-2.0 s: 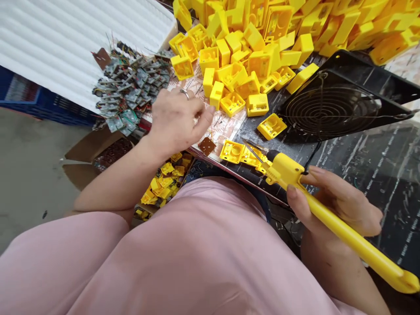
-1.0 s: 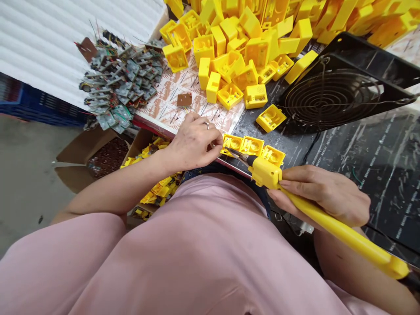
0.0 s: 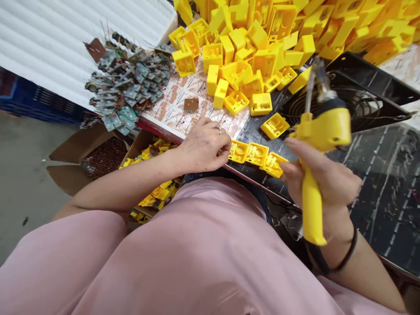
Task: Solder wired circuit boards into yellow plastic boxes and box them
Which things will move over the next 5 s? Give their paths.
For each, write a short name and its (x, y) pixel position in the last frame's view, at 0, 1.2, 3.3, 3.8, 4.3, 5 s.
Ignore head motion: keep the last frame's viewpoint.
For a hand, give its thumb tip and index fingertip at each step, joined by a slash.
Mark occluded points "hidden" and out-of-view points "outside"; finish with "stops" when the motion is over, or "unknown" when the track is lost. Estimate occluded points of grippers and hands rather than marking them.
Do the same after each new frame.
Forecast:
yellow soldering gun: (315, 157) (254, 108) (325, 183) (320, 183) (317, 183) (299, 181)
yellow plastic box: (236, 102) (239, 124) (239, 137) (236, 137) stops
left hand: (225, 148)/(223, 152) (195, 119)/(200, 121) (225, 133)/(222, 133) (224, 132)/(228, 131) (225, 123)/(225, 127) (228, 124)/(227, 127)
right hand: (275, 158)/(268, 141) (234, 132)/(234, 117) (290, 171)/(290, 174) unknown

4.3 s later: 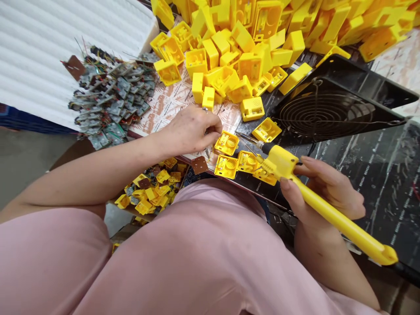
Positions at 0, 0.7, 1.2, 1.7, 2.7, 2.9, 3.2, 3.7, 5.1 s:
yellow soldering gun: (308, 194) (289, 196) (303, 199) (319, 203) (271, 157) (275, 160) (262, 159) (232, 147) (242, 146)
yellow plastic box: (226, 166) (226, 166) (226, 166) (215, 166) (219, 142) (222, 150) (226, 156) stops
yellow plastic box: (226, 144) (226, 144) (226, 144) (215, 142) hidden hidden hidden hidden hidden
left hand: (215, 132)/(217, 135) (218, 133)/(218, 134) (217, 133)/(218, 133) (209, 176)/(227, 143) (216, 152)/(223, 126) (213, 152)/(227, 139) (176, 100)/(198, 100) (160, 67)/(163, 57) (155, 129)/(181, 130)
right hand: (273, 180)/(295, 163) (259, 178)/(268, 183) unknown

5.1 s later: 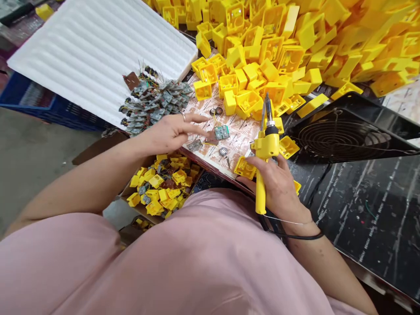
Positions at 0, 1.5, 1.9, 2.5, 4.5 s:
yellow soldering gun: (264, 157) (353, 230) (340, 231) (322, 233) (331, 225)
left hand: (187, 134)/(207, 138) (237, 156)/(234, 157) stops
right hand: (245, 171)/(244, 159) (319, 205)/(361, 194) unknown

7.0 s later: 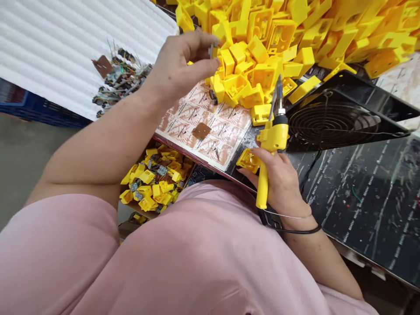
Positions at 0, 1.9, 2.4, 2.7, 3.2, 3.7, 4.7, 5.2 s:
yellow soldering gun: (270, 151) (332, 219) (297, 220) (313, 222) (313, 218) (321, 217) (316, 226) (326, 231)
yellow plastic box: (249, 161) (240, 159) stops
left hand: (214, 64)/(221, 46) (231, 148)/(229, 152) (231, 149)/(228, 151) (231, 148)/(228, 151) (231, 148)/(227, 151) (227, 149)/(229, 154) (230, 156)/(223, 159) (230, 157)/(223, 159)
right hand: (244, 165)/(250, 150) (302, 195)/(332, 176) (272, 198)/(279, 201) (282, 201)/(284, 205) (284, 200)/(287, 196) (292, 197)/(327, 183) (282, 205)/(295, 210) (297, 218)/(309, 224)

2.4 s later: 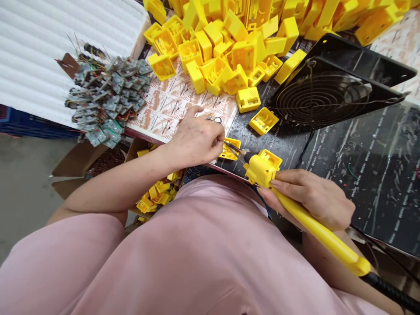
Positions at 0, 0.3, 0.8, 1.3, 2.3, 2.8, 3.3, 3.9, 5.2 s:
yellow soldering gun: (289, 206) (305, 206) (304, 202) (313, 200) (306, 210) (318, 213) (315, 189) (279, 150) (280, 168)
yellow plastic box: (230, 149) (230, 149) (230, 149) (230, 149) (230, 149) (230, 149) (227, 150) (226, 125) (226, 125)
yellow plastic box: (270, 161) (270, 161) (270, 161) (270, 161) (270, 161) (270, 161) (270, 161) (246, 157) (229, 152)
left hand: (218, 140)/(217, 143) (218, 139)/(216, 143) (218, 139)/(215, 143) (214, 141)/(218, 146) (218, 148)/(212, 152) (218, 149)/(212, 152) (224, 158)/(228, 141) (184, 110)/(178, 109) (201, 133)/(201, 133)
right hand: (263, 186)/(269, 188) (272, 188)/(275, 192) (274, 186)/(276, 182) (284, 183)/(315, 163) (272, 192)/(284, 195) (289, 204)/(299, 209) (283, 196)/(298, 170) (245, 165)/(252, 155) (251, 169)/(253, 169)

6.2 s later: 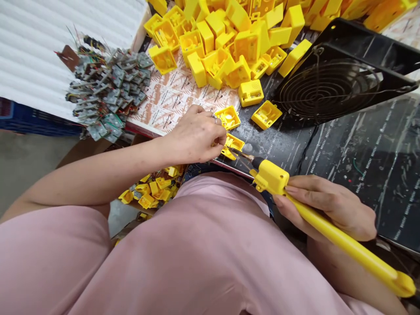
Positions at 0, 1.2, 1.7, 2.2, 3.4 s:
yellow soldering gun: (305, 212) (319, 205) (319, 205) (318, 205) (296, 202)
left hand: (219, 142)/(216, 147) (219, 141)/(214, 144) (215, 151)/(208, 159) (219, 139)/(219, 140) (222, 133)/(220, 137)
right hand: (272, 196)/(272, 196) (286, 189)/(297, 175) unknown

